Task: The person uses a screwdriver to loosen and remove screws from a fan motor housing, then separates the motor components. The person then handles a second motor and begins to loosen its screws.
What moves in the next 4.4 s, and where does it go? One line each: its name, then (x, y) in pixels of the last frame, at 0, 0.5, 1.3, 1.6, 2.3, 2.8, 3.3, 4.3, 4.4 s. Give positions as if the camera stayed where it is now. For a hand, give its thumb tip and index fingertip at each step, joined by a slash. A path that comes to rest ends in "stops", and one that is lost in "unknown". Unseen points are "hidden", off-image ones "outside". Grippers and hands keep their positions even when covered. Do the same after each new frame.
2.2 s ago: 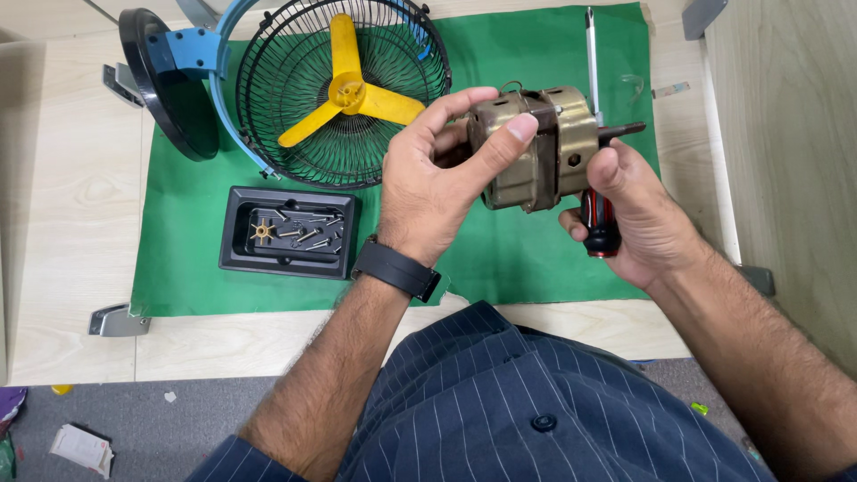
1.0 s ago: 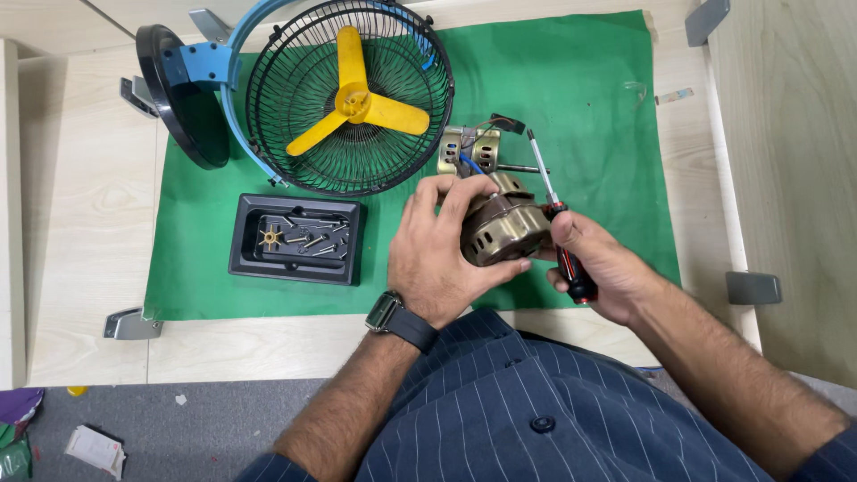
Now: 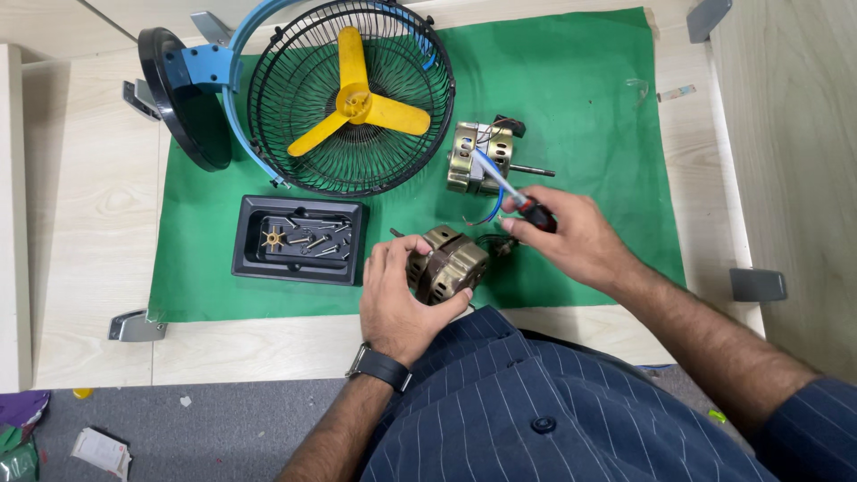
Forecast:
dark brass fan motor with brown band: (446, 265) (449, 255) (484, 210) (496, 200) (493, 204) stops
screwdriver with red and black handle: (517, 197) (477, 197) (581, 207) (584, 199) (583, 179) (583, 181) (584, 179) (586, 172) (585, 168)
shiny brass fan motor with blue wire: (481, 158) (477, 142) (501, 102) stops
left hand: (464, 294)/(422, 251) (470, 277)/(424, 238) (510, 213)/(464, 185) (497, 211)/(466, 179) (491, 212)/(477, 168) (493, 217)/(476, 175) stops
right hand: (511, 228)/(514, 217) (482, 227)/(472, 183) (586, 226)/(583, 213) (593, 217)/(600, 206) (598, 193)/(603, 180) (595, 194)/(606, 180) (593, 193)/(600, 179) (607, 191)/(613, 162) (604, 190)/(609, 163)

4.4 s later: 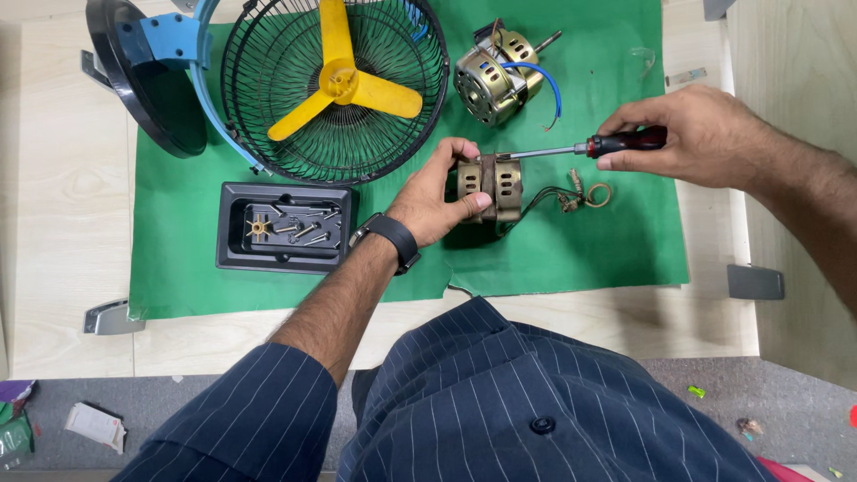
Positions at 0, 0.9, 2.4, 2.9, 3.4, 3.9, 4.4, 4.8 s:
left hand: (487, 202)/(472, 154) (487, 204)/(474, 160) (490, 201)/(474, 158) (487, 204)/(466, 161) (489, 206)/(479, 146) (487, 205)/(485, 150) (481, 214)/(485, 156) (481, 219)/(484, 159)
right hand: (606, 171)/(613, 143) (606, 159)/(604, 142) (609, 134)/(610, 134) (611, 171)/(604, 128) (619, 157)/(618, 129) (630, 142)/(626, 134) (621, 144)/(643, 140) (629, 173)/(636, 144)

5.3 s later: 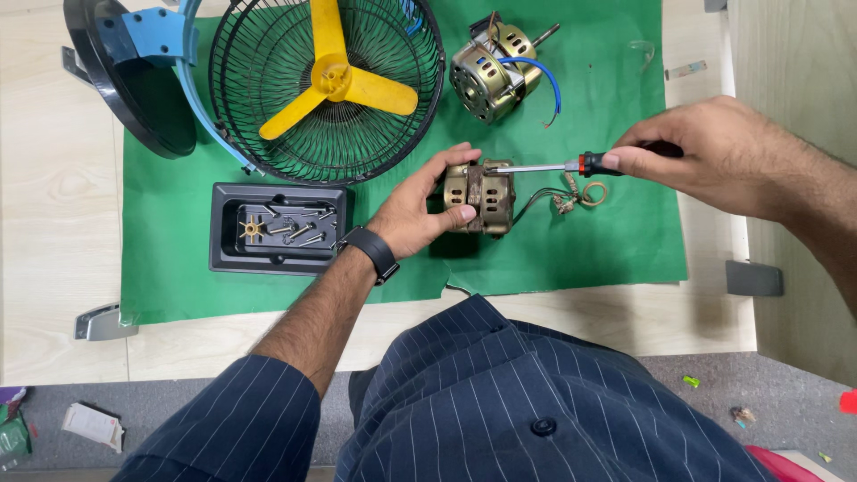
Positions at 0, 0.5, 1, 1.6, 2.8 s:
dark brass fan motor with brown band: (477, 198) (484, 180) stops
left hand: (474, 218)/(476, 153) (514, 194)/(464, 130) (519, 212)/(488, 136) (515, 214)/(487, 138) (512, 217)/(486, 138)
right hand: (617, 164)/(633, 163) (596, 155)/(602, 166) (605, 149)/(619, 176) (601, 176)/(608, 141) (600, 168)/(600, 166)

